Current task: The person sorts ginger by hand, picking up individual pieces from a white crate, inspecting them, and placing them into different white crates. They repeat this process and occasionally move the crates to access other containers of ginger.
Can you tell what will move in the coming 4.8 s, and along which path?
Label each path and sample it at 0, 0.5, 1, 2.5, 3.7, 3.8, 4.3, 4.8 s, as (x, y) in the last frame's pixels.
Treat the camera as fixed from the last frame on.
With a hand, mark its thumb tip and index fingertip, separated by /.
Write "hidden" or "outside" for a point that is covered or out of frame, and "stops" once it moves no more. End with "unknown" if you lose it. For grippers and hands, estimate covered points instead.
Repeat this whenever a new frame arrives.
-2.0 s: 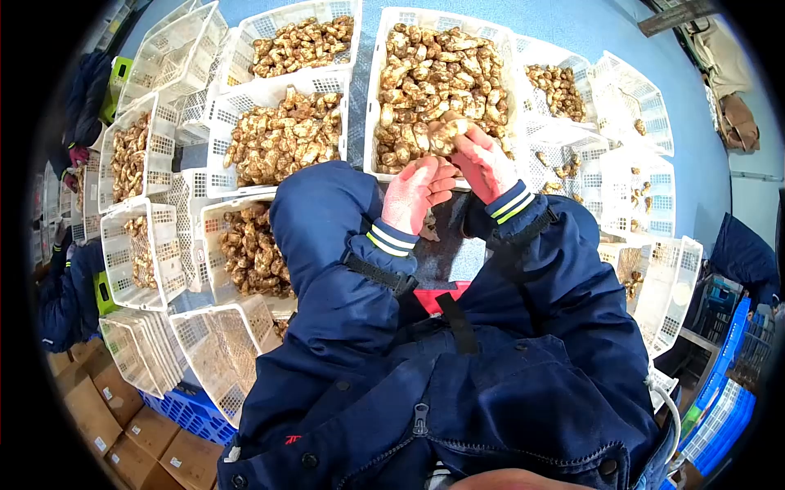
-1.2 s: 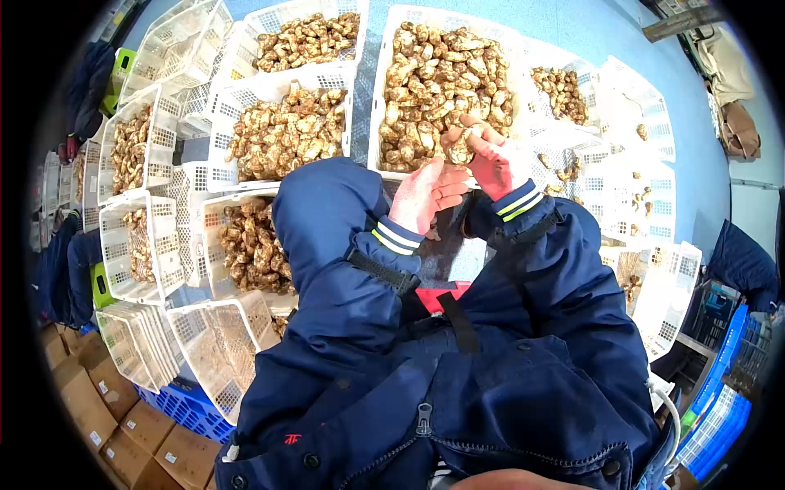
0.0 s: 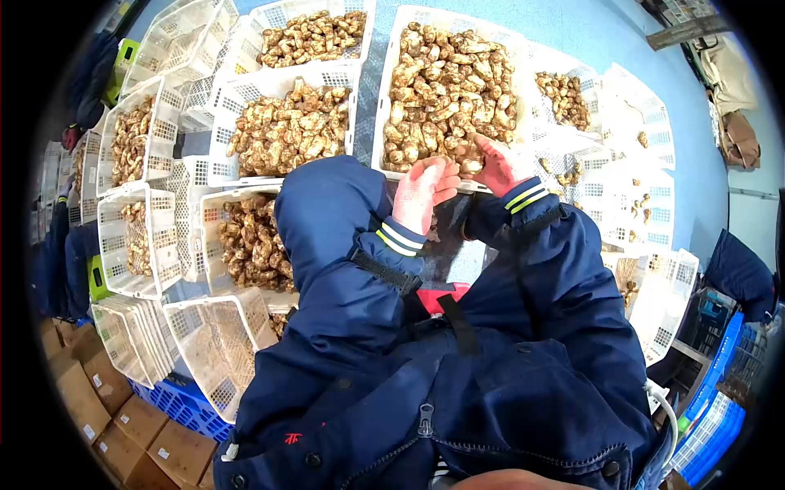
stubby tan ginger-like piece: (466, 156) (468, 166) (474, 160) (459, 140) hidden hidden hidden hidden
small pale ginger-like piece: hidden hidden hidden hidden (462, 118) (456, 117) (435, 108) (450, 122)
right hand: (484, 138)/(471, 133) (476, 143)/(461, 138) (487, 135)/(475, 129) (466, 127)/(455, 121) (458, 120)/(459, 111) (453, 122)/(458, 114) (440, 109)/(436, 99) (458, 108)/(450, 103)

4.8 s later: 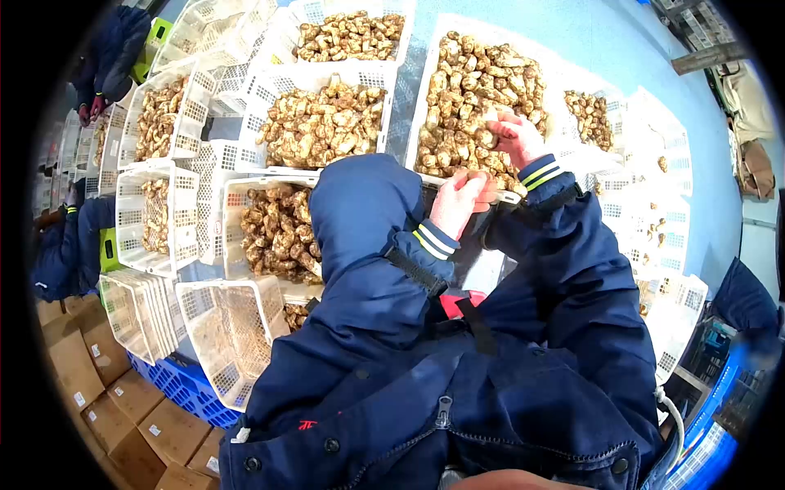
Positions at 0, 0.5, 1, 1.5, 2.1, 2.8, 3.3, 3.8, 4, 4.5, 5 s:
cream and brown ginger-like piece: hidden (452, 86) (478, 94) (484, 122) hidden hidden hidden hidden hidden hidden hidden
thick mottled ginger-like piece: hidden hidden hidden hidden (446, 85) (446, 81) (470, 137) (480, 147) (438, 26) hidden hidden
pale elongated ginger-like piece: hidden hidden (434, 112) (434, 112) (434, 112) (434, 112) (434, 112) (434, 112) (435, 109) (439, 103) (486, 128)
left hand: (481, 173)/(486, 173) (476, 161)/(485, 162) (478, 166)/(486, 165) (480, 170)/(487, 168) (462, 152)/(472, 151) (465, 155)/(473, 154) (446, 150)/(457, 143) (448, 155)/(451, 148) (448, 153)/(452, 146) (449, 150)/(454, 143) (462, 160)/(467, 155)
right hand: (496, 119)/(488, 114) (449, 90)/(460, 77) (508, 91)/(491, 77) (481, 104)/(476, 100) (441, 74)/(450, 78) (448, 67)/(443, 71) (503, 135)/(479, 112) (483, 132)/(474, 128) (463, 43)/(453, 42) (456, 90)/(446, 83) (498, 127)/(483, 103)

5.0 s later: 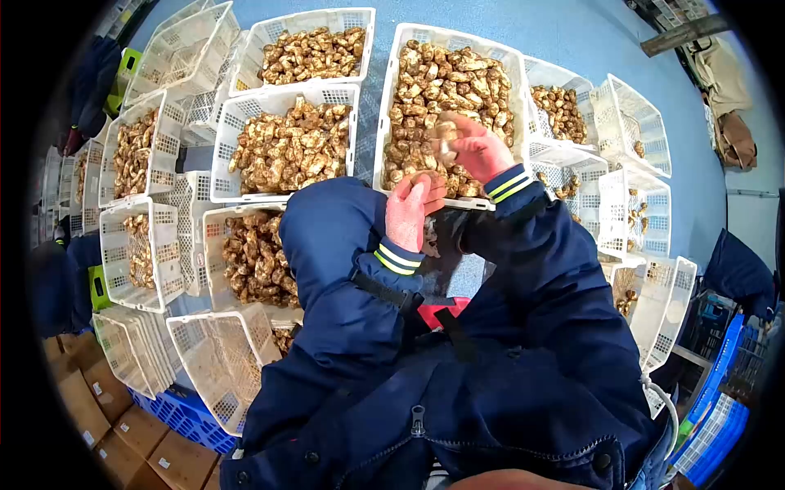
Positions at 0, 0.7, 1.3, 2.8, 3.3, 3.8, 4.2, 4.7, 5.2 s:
small tan ginger-like piece: hidden (458, 98) (429, 151) hidden hidden hidden hidden hidden hidden
long white-stemmed ginger-like piece: hidden hidden hidden (430, 87) (444, 145) (453, 154) (438, 154) (443, 168) (413, 148)
left hand: (424, 176)/(430, 170) (433, 170)/(442, 169) (433, 179)/(440, 170) (431, 171)/(441, 166) (427, 169)/(455, 173) (442, 182)/(449, 173) (445, 184)/(428, 158) (431, 178)/(427, 168) (411, 171)/(404, 160)
right hand: (458, 138)/(442, 114) (449, 100)/(456, 90) (454, 167)/(438, 134) (428, 96)/(431, 79) (474, 129)/(446, 108) (462, 154)/(453, 112) (460, 150)/(444, 117) (459, 144)/(462, 141) (415, 125)/(405, 113)

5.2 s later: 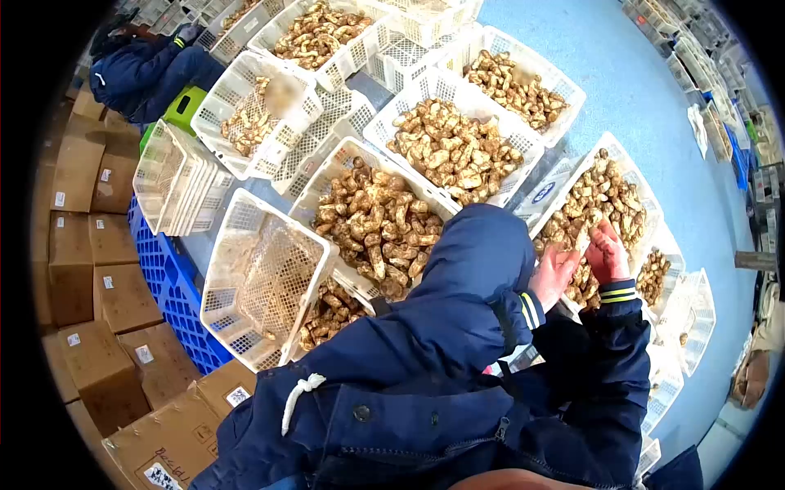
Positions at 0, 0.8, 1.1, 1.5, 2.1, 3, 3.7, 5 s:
long white-stemmed ginger-like piece: (581, 241) (581, 279) (583, 279) (590, 267) (584, 272) (414, 197) (397, 191) (420, 82)
left hand: (572, 256)/(567, 243) (578, 269)/(580, 264) (581, 268)/(580, 265) (576, 256)/(580, 262) (589, 263)/(595, 264) (404, 184)/(410, 179) (388, 178)/(397, 177) (422, 76)/(428, 83)
right hand: (595, 227)/(591, 213) (611, 275)/(603, 262) (603, 288)/(600, 273) (595, 282)/(590, 273) (594, 291)/(583, 282) (602, 274)/(589, 268) (605, 265)/(586, 261) (601, 264)/(587, 262)

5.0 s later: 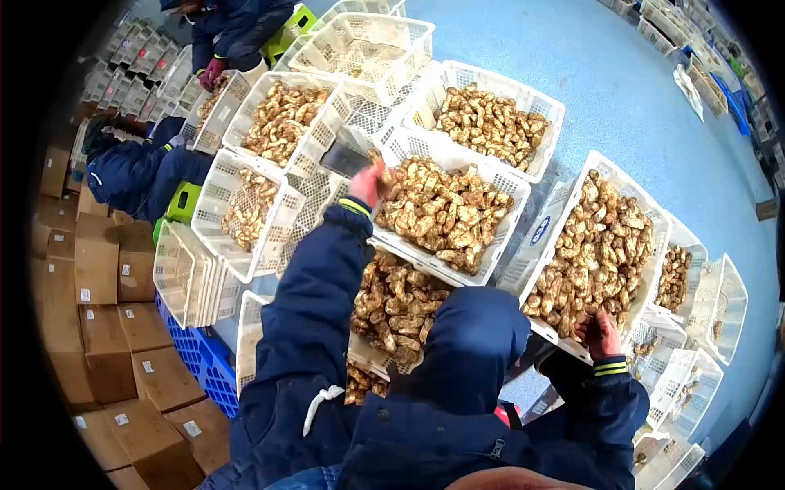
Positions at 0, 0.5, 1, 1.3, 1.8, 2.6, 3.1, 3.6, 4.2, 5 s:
long white-stemmed ginger-like piece: (378, 164) (371, 85) hidden hidden hidden hidden hidden hidden hidden hidden
brown knobby ginger-like piece: hidden hidden hidden hidden hidden (622, 331) (612, 323) (616, 330) (655, 328) hidden
left hand: (379, 157)/(386, 162) (369, 83)/(377, 83) (425, 109)/(436, 110) (493, 138)/(508, 142) (594, 291)/(609, 290) (598, 330)/(591, 338) (596, 333)/(593, 332) (596, 329)/(592, 333) (588, 323)/(586, 323) (590, 323)/(589, 318)
right hand: (601, 308)/(588, 307) (614, 293)/(598, 295) (605, 275)/(598, 275) (579, 260)/(577, 252) (553, 255)/(562, 249) (638, 325)/(627, 311) (624, 334)/(619, 305) (622, 340)/(628, 305) (654, 341)/(663, 313) (619, 312)/(621, 298)

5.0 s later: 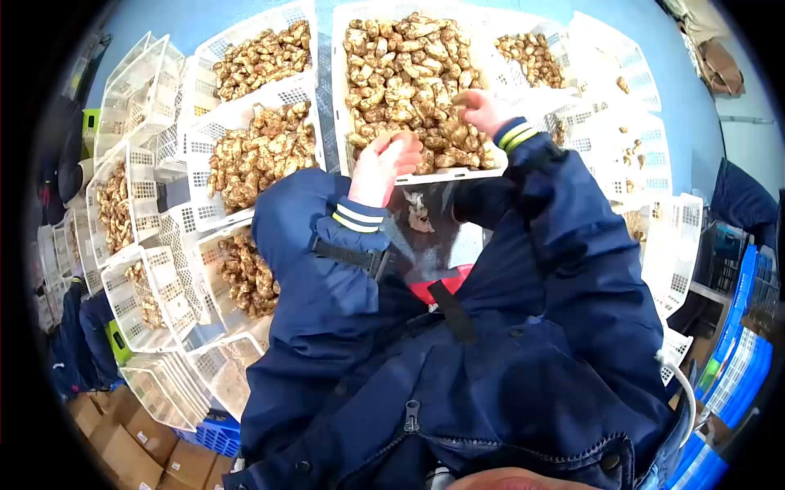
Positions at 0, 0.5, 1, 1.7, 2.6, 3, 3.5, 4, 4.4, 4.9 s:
brown-capped ginger-like piece: (462, 105) (423, 138) (443, 131) (434, 147) hidden hidden hidden hidden hidden hidden
plump tan ginger-like piece: hidden hidden hidden hidden hidden (440, 94) (405, 112) (408, 112) (402, 113) (413, 108)
left hand: (404, 135)/(410, 134) (399, 132)/(399, 124) (397, 130)/(406, 127) (396, 128)/(396, 115) (401, 126)/(411, 121) (399, 129)/(407, 126) (389, 125)/(416, 133) (397, 130)/(411, 132) (397, 137)/(396, 128) (392, 124)/(392, 117)
right hand: (460, 109)/(453, 96) (443, 152)/(428, 114) (482, 129)/(464, 128) (448, 142)/(432, 137) (438, 90)/(443, 80) (432, 97)/(437, 85) (420, 115)/(407, 82) (418, 113)/(403, 82) (422, 108)/(406, 84) (439, 106)/(414, 77)

